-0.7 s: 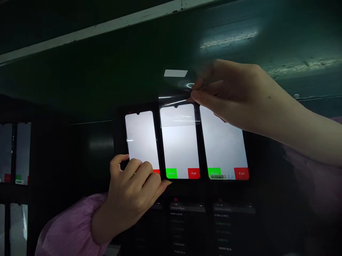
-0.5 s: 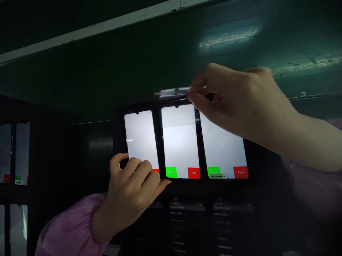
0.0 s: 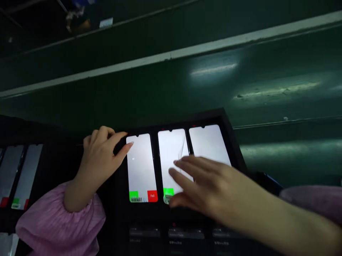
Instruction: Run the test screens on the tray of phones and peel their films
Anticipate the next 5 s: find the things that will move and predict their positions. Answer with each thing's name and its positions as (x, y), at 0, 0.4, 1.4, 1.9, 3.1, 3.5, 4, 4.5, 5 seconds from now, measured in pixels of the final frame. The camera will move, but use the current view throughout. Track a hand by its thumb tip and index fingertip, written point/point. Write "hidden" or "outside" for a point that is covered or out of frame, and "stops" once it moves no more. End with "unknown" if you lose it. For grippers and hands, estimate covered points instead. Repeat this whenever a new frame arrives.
clear screen film with barcode label: (176, 167) (172, 171) (169, 162) stops
clear screen film with barcode label: (142, 168) (142, 168) (127, 198) (126, 173) (136, 115) (131, 118) (131, 125) (135, 133) (133, 130)
left hand: (127, 141)/(125, 134) (127, 139)/(128, 138) (86, 215)/(104, 226) (93, 164)/(108, 165) (102, 135)/(121, 135) (115, 147)/(122, 136) (130, 145)/(127, 135) (135, 149)/(130, 133) (135, 151)/(131, 129)
right hand: (168, 190)/(173, 176) (179, 208)/(164, 199) (172, 141)/(167, 133) unknown

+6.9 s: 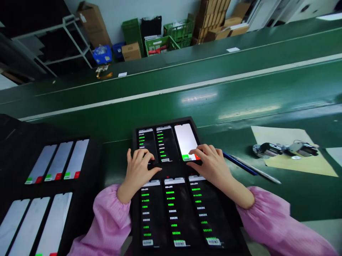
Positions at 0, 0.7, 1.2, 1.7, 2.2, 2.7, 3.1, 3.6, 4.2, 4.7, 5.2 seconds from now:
left hand: (155, 166)/(152, 161) (148, 151)/(141, 140) (148, 154)/(139, 141) (144, 221)/(139, 203) (144, 191)/(138, 176) (141, 165)/(142, 157) (145, 230)/(145, 203) outside/(143, 242) (168, 170)/(164, 156) (145, 234)/(144, 215) (144, 196)/(146, 184)
right hand: (190, 158)/(189, 155) (171, 139)/(170, 134) (190, 141)/(185, 139) (200, 212)/(194, 199) (181, 175)/(179, 157) (164, 162)/(163, 154) (191, 211)/(187, 188) outside/(185, 246) (219, 250)/(208, 235) (208, 235)/(201, 219) (179, 204)/(179, 185)

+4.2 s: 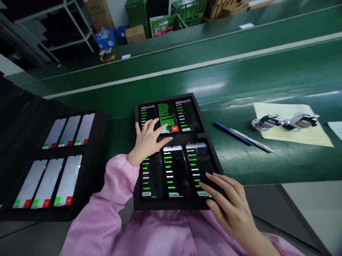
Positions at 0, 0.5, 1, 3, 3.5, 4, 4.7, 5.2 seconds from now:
left hand: (168, 139)/(165, 127) (146, 187)/(145, 171) (145, 160)/(148, 152) unknown
right hand: (208, 194)/(200, 184) (200, 183)/(195, 173) (176, 165)/(177, 152) unknown

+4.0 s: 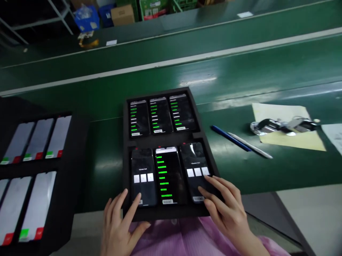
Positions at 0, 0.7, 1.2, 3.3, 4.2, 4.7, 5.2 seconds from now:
left hand: (142, 216)/(139, 197) (142, 215)/(139, 195) (142, 216)/(139, 195) (131, 134)/(134, 129) (139, 134)/(138, 126) stops
right hand: (208, 194)/(200, 189) (179, 198)/(173, 181) (182, 215)/(178, 198) (177, 201)/(172, 192) (182, 101)/(180, 102) (189, 117)/(183, 115) (190, 120)/(186, 120)

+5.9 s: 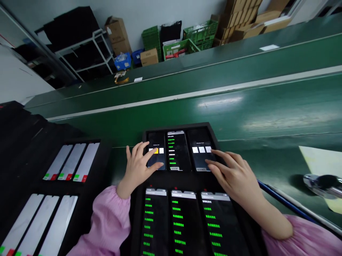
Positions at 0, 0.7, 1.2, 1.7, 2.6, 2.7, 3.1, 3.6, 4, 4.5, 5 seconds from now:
left hand: (161, 162)/(156, 149) (166, 155)/(171, 151) (172, 169)/(174, 159) (176, 170)/(176, 159) (176, 170)/(176, 160) (175, 170)/(175, 160) (175, 170)/(175, 160) (155, 165)/(150, 150) (154, 179)/(150, 162) (160, 166)/(155, 151) (153, 175)/(146, 157)
right hand: (211, 164)/(206, 161) (210, 164)/(206, 161) (200, 158)/(197, 149) (208, 157)/(202, 151) (211, 168)/(206, 157) (217, 175)/(211, 163) (249, 207)/(231, 198) (175, 165)/(175, 152) (190, 170)/(186, 164) (180, 177)/(178, 167) (197, 185)/(191, 173)

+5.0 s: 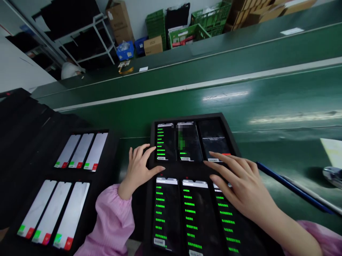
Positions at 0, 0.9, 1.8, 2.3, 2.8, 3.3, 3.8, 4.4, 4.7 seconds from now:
left hand: (163, 165)/(155, 148) (164, 187)/(157, 166) (152, 255)/(149, 232) outside/(148, 230) outside/(156, 233) outside/(143, 222) (148, 170)/(149, 156) (158, 169)/(159, 158) (164, 169)/(161, 154)
right hand: (212, 175)/(205, 163) outside/(264, 254) outside outside/(215, 250) outside/(220, 255) outside (225, 167)/(218, 157) (203, 158)/(199, 156) (197, 160)/(194, 156)

